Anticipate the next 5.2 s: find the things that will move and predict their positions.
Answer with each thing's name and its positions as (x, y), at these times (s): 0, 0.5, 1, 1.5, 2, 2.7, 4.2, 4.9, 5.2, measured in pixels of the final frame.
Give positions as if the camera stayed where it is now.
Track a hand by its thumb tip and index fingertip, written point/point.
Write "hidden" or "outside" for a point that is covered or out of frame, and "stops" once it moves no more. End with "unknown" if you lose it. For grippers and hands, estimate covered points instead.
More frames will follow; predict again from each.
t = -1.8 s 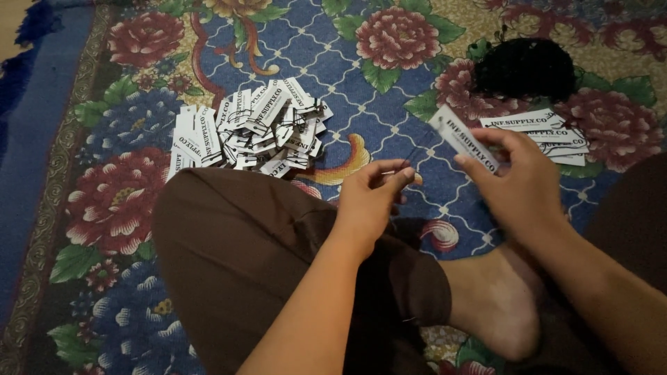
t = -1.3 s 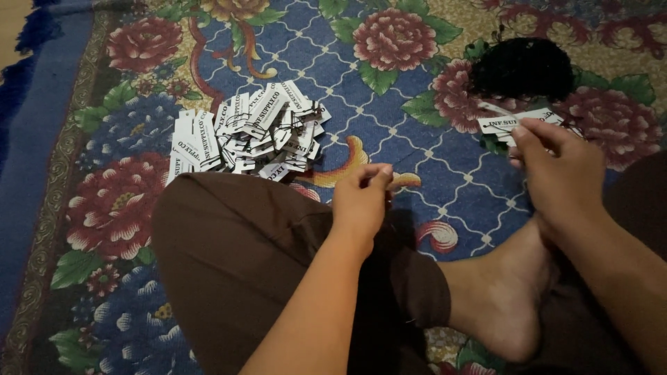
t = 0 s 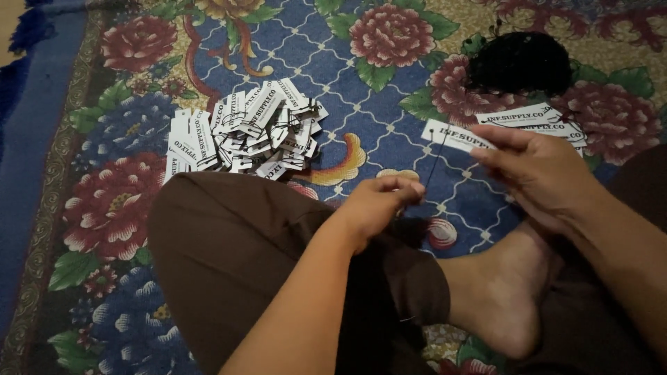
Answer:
white printed hang tag with black string: (461, 139) (459, 200) (440, 158) (454, 186) (448, 197) hidden hidden hidden hidden
white printed hang tag with black string: hidden hidden hidden hidden hidden hidden (479, 133) (436, 184) (468, 172)
left hand: (417, 193)/(420, 196) (413, 187)/(418, 186) (412, 180)/(418, 181) (420, 197)/(427, 193) (420, 201)/(418, 182) (231, 117)/(233, 124) (398, 153)/(377, 143) (421, 180)/(422, 184) (426, 186)/(432, 182)
right hand: (483, 157)/(474, 133) (471, 207)/(453, 194) (459, 166)/(449, 146) (466, 192)/(450, 176) (457, 202)/(442, 189) (472, 167)/(466, 149) (464, 149)/(476, 116) (443, 187)/(435, 163) (482, 169)/(469, 152)

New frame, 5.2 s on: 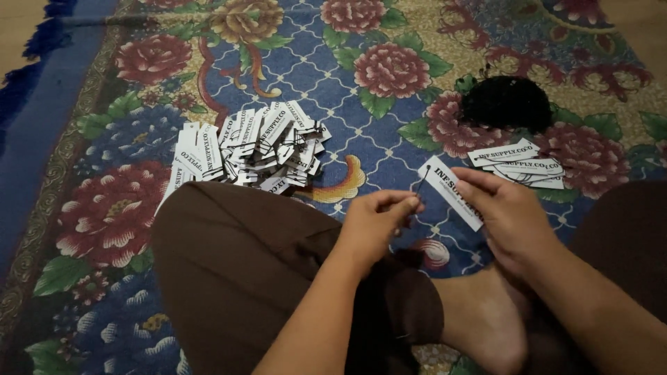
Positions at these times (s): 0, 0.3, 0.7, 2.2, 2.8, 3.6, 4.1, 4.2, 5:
white printed hang tag with black string: (451, 193) (440, 219) (439, 224) (459, 182) (437, 219) (443, 201) (443, 235) (433, 227) (201, 128)
left hand: (413, 203)/(418, 200) (410, 216)/(419, 204) (412, 209)/(408, 215) (419, 198)/(418, 193) (393, 184)/(401, 195) (408, 198)/(413, 198) (430, 207)/(414, 201) (412, 217)/(414, 205) (218, 150)/(221, 150)
right hand: (463, 190)/(452, 175) (451, 212)/(431, 201) (446, 219)/(434, 213) (470, 178)/(458, 172) (447, 216)/(431, 209) (450, 197)/(434, 191) (454, 227)/(440, 220) (444, 220)/(429, 212) (498, 159)/(494, 137)

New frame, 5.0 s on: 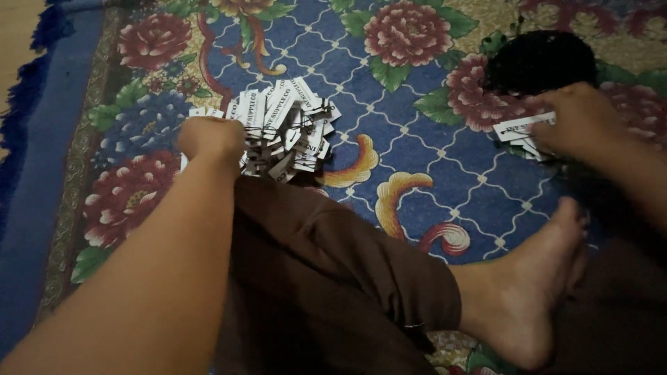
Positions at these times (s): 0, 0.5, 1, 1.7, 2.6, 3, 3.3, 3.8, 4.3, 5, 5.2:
white printed hang tag with black string: (526, 126) (529, 139) (541, 129) (465, 175) (477, 197) (488, 174) (459, 232) (482, 175) (458, 237) (291, 100) (264, 113)
left hand: (227, 136)/(231, 135) (251, 119)/(235, 111) (354, 144)/(339, 110) (458, 184)/(454, 185) (442, 176)/(446, 172) (443, 184)/(440, 191) (421, 200)/(403, 206) (438, 186)/(438, 196) (438, 214)/(425, 227) (268, 111)/(261, 108) (247, 131)/(248, 124)
right hand: (539, 133)/(535, 107) (535, 150)/(534, 126) (558, 128)/(554, 116) (478, 175)/(473, 164) (487, 187)/(474, 180) (498, 173)/(480, 154) (462, 225)/(448, 223) (485, 169)/(467, 158) (458, 229)/(453, 229) (516, 177)/(516, 166) (504, 163)/(518, 169)

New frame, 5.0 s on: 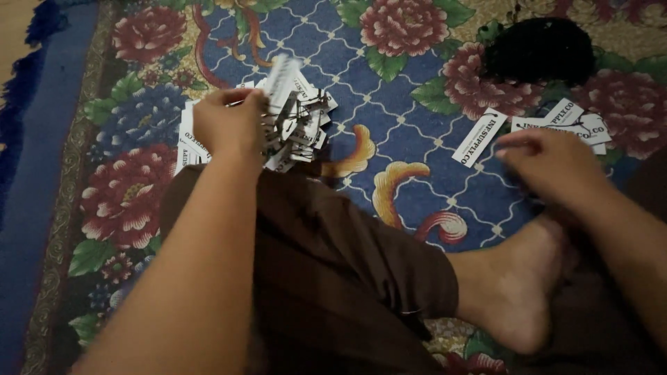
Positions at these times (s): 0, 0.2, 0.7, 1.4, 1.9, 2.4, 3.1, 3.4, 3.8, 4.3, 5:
white printed hang tag with black string: (277, 83) (251, 98) (283, 103) stops
white printed hang tag with black string: (479, 138) (479, 138) (469, 132) (406, 139) (429, 201) (431, 193) (450, 214) (452, 174) (451, 169) (449, 230) (269, 70)
left hand: (258, 99)/(251, 96) (238, 120)/(238, 113) (293, 101)/(270, 87) (389, 133)/(398, 138) (406, 168)/(408, 177) (411, 166)/(416, 161) (409, 172)/(419, 178) (417, 179)/(418, 189) (405, 169)/(411, 168) (416, 215)/(430, 215) (277, 101)/(263, 99)
right hand: (505, 160)/(506, 149) (494, 147)/(509, 153) (480, 154)/(490, 149) (442, 145)/(445, 133) (454, 190)/(446, 187) (440, 171)/(431, 172) (458, 207)/(441, 203) (461, 170)/(455, 165) (463, 153)/(444, 155) (458, 218)/(452, 234) (568, 144)/(569, 119)

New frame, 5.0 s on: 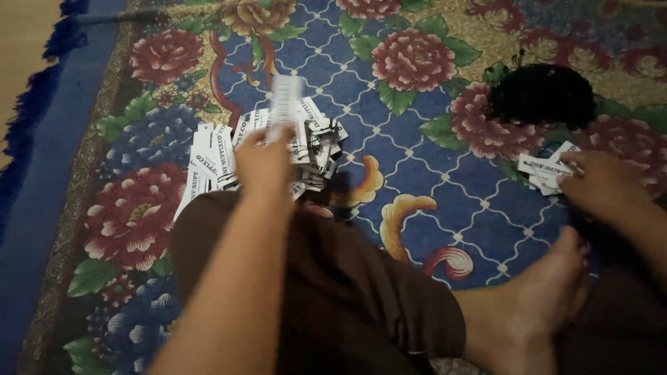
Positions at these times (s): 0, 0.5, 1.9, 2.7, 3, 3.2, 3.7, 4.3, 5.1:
white printed hang tag with black string: (283, 107) (264, 125) (259, 156) stops
white printed hang tag with black string: (548, 168) (553, 171) (466, 264) (457, 261) (470, 225) (455, 229) (437, 277) (513, 217) (481, 231)
left hand: (288, 133)/(273, 130) (253, 137)/(251, 154) (426, 256)/(440, 252) (442, 243)/(442, 244) (436, 241)/(439, 247) (422, 222)/(428, 232) (433, 215)/(429, 219) (414, 211)/(435, 228) (446, 205)/(461, 197)
right hand: (568, 184)/(568, 160) (560, 188)/(565, 168) (487, 239)/(465, 242) (473, 236)/(463, 236) (508, 197)/(485, 190) (499, 203)/(472, 201) (466, 239)/(450, 242) (547, 182)/(530, 181) (517, 185)/(498, 174)

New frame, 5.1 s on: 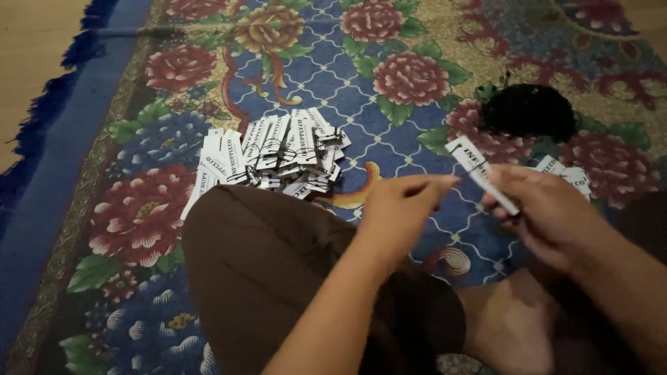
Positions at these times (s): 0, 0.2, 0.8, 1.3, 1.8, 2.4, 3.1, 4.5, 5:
white printed hang tag with black string: (482, 174) (473, 179) (491, 178) (428, 268) (454, 187) (450, 203) (479, 191) (475, 196) (458, 228)
left hand: (441, 188)/(454, 183) (421, 186)/(432, 189) (401, 197)/(407, 201) (421, 217)/(421, 224) (440, 233)/(442, 239) (437, 221)/(441, 225) (421, 198)/(431, 201) (417, 208)/(417, 214) (430, 200)/(424, 197)
right hand: (501, 176)/(484, 169) (492, 183)/(473, 174) (506, 182)/(493, 179) (437, 267)/(423, 277) (469, 193)/(451, 191) (460, 210)/(440, 211) (501, 198)/(479, 190) (490, 193)/(468, 186) (456, 216)/(451, 226)

